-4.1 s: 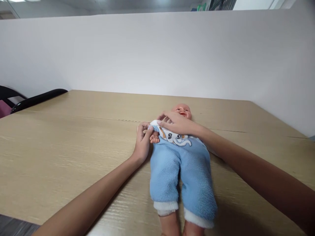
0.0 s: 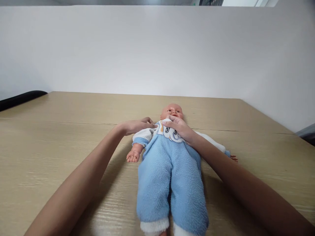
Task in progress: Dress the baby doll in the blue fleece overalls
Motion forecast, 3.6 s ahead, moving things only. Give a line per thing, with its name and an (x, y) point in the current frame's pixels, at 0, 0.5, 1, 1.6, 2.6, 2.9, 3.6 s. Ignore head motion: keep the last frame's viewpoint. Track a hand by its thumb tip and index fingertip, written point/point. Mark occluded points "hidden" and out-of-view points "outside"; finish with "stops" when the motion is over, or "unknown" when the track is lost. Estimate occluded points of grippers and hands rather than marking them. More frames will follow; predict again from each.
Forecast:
left hand: (159, 126)/(155, 127) (159, 127)/(154, 126) (159, 127)/(153, 126) (172, 123)/(171, 121) (198, 139)/(197, 134) (198, 138)/(198, 134) (193, 128)/(191, 127)
right hand: (161, 123)/(169, 124) (169, 130)/(178, 133) (173, 134)/(181, 136) (211, 155)/(211, 141) (198, 133)/(202, 120) (193, 139)/(194, 129) (195, 142)/(191, 135)

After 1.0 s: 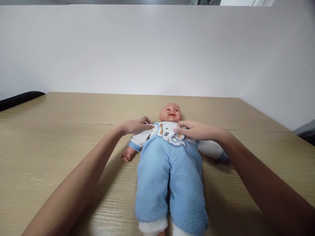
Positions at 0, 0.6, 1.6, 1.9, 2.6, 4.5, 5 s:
left hand: (158, 127)/(152, 125) (171, 122)/(169, 121) (196, 137)/(196, 133) (197, 137)/(196, 133) (192, 127)/(190, 126) (185, 123)/(183, 123) (181, 124)/(183, 122)
right hand: (172, 133)/(180, 135) (210, 153)/(209, 139) (196, 132)/(200, 119) (192, 138)/(193, 127) (193, 141)/(190, 134) unknown

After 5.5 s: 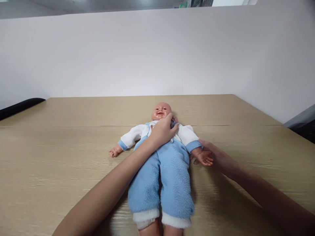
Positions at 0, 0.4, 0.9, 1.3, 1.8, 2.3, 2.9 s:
left hand: (177, 125)/(177, 122) (177, 125)/(176, 123) (176, 125)/(176, 124) (177, 124)/(176, 122) (186, 135)/(184, 134) (190, 139)/(184, 140) (188, 130)/(185, 128)
right hand: (197, 140)/(191, 146) (203, 140)/(201, 143) (205, 148)/(205, 144) (210, 145)/(207, 134) (186, 149)/(185, 153) (189, 139)/(190, 142) (200, 147)/(199, 131)

